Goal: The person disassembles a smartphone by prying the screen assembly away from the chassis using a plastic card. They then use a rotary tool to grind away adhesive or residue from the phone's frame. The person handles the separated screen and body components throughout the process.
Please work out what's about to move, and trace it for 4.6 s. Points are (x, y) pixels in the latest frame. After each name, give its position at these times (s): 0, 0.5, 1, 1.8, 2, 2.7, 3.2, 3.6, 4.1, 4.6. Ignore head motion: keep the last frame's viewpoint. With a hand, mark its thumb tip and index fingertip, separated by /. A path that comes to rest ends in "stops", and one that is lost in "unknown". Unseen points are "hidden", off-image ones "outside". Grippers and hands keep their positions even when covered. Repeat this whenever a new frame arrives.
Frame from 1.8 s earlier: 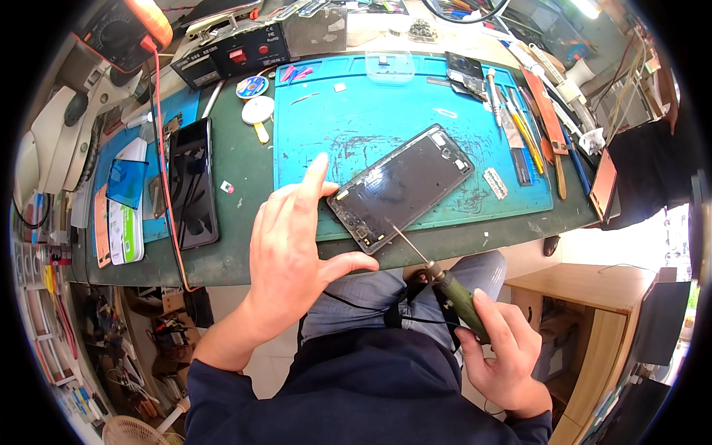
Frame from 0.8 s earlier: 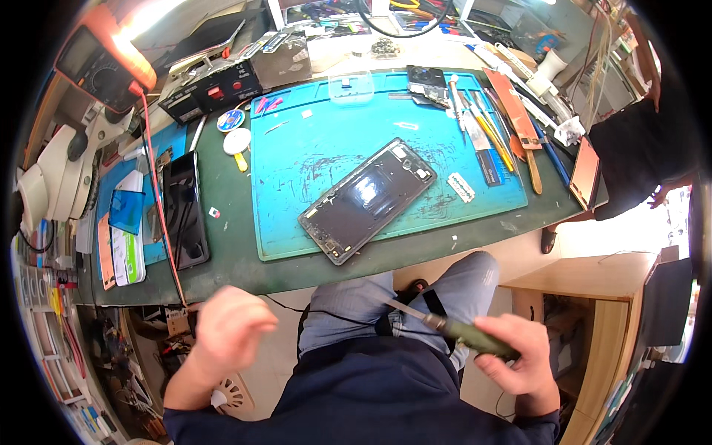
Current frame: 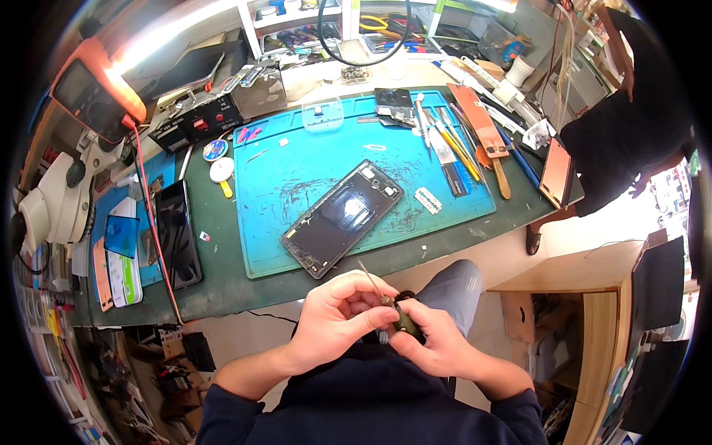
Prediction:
green rotary tool: (405, 320) (404, 319) (403, 325) (406, 341) (406, 335) (410, 331) (410, 328) (408, 343) (414, 339) (433, 353)
left hand: (388, 312)/(393, 288) (380, 306)/(388, 285) (387, 318)/(391, 308) (379, 320)/(393, 319) (378, 310)/(393, 310) (376, 308)/(390, 303) (379, 310)/(394, 300) (395, 337)/(401, 328) (404, 336)/(414, 327) (405, 372)/(409, 316)
right hand: (384, 347)/(384, 318) (387, 335)/(384, 317) (391, 341)/(390, 324) (410, 343)/(391, 360) (409, 339)/(390, 355) (401, 341)/(385, 332) (402, 339)/(386, 333) (411, 351)/(392, 363) (401, 357)/(399, 336) (436, 376)/(410, 344)

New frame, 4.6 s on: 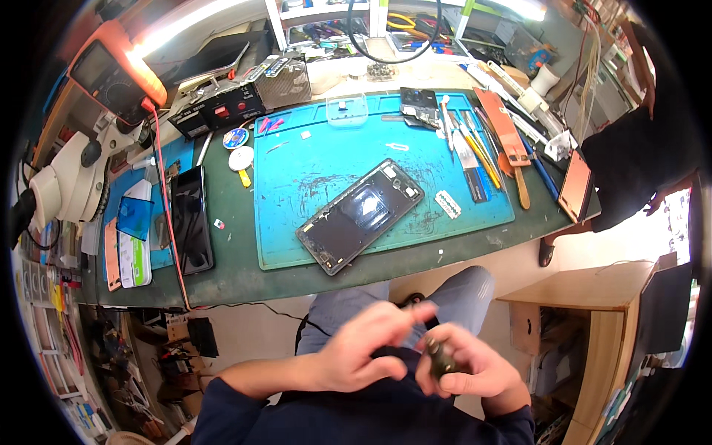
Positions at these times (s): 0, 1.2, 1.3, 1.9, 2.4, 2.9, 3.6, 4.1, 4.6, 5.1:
green rotary tool: (441, 358) (431, 244) (431, 245) (425, 250) (404, 268) (395, 275) (393, 278) (387, 286) (389, 288) (393, 292)
left hand: (411, 375)/(421, 318) (350, 288)/(303, 225) (350, 288)/(303, 225) (350, 284)/(304, 226) (351, 287)/(301, 224) (349, 287)/(293, 220) stops
right hand: (441, 382)/(418, 347) (457, 273)/(441, 229) (456, 274)/(440, 230) (444, 283)/(429, 242) (436, 294)/(411, 258) (431, 301)/(404, 266) (427, 301)/(402, 270) (427, 305)/(400, 275) (427, 308)/(398, 280) (429, 311)/(402, 284)

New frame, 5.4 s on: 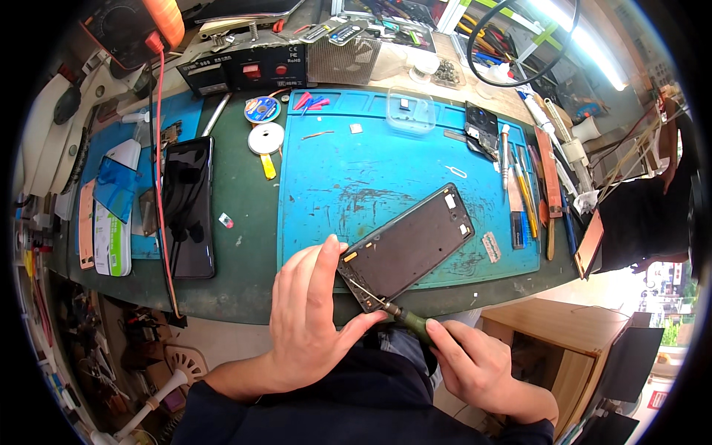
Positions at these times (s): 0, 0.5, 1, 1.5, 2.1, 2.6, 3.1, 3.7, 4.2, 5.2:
green rotary tool: (416, 324) (441, 348) (432, 403) (438, 338) (435, 341) (434, 344) (461, 322) (464, 324) (467, 319) (439, 337)
left hand: (374, 313)/(333, 236) (362, 333)/(354, 294) (263, 339)/(269, 342) (298, 356)/(274, 341) (358, 307)/(336, 240) (359, 308)/(331, 243) (356, 306)/(331, 240) (349, 304)/(328, 236) (352, 302)/(321, 238) (356, 306)/(327, 241)
right hand: (446, 347)/(430, 322) (463, 364)/(452, 345) (456, 410)/(438, 384) (463, 358)/(452, 332) (463, 362)/(450, 334) (463, 360)/(456, 332) (469, 347)/(475, 314) (468, 347)/(477, 318) (467, 343)/(480, 315) (443, 360)/(452, 331)

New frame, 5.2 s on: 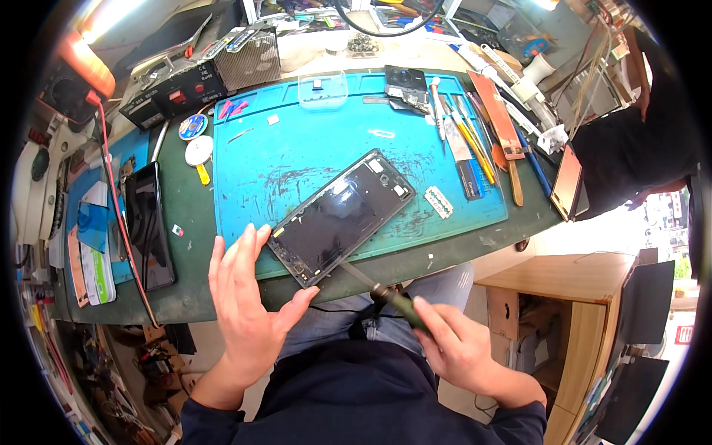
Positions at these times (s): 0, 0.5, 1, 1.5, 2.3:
green rotary tool: (408, 310) (226, 369) (84, 290) (75, 336) (55, 262)
left hand: (309, 290)/(253, 227) (233, 385)/(238, 349) (94, 305)/(77, 294) (83, 341)/(73, 336) (61, 263)/(52, 258)
right hand: (421, 335)/(418, 301) (319, 385)/(305, 354) (351, 353)/(341, 321) (349, 333)/(329, 300) (100, 232)/(95, 209)

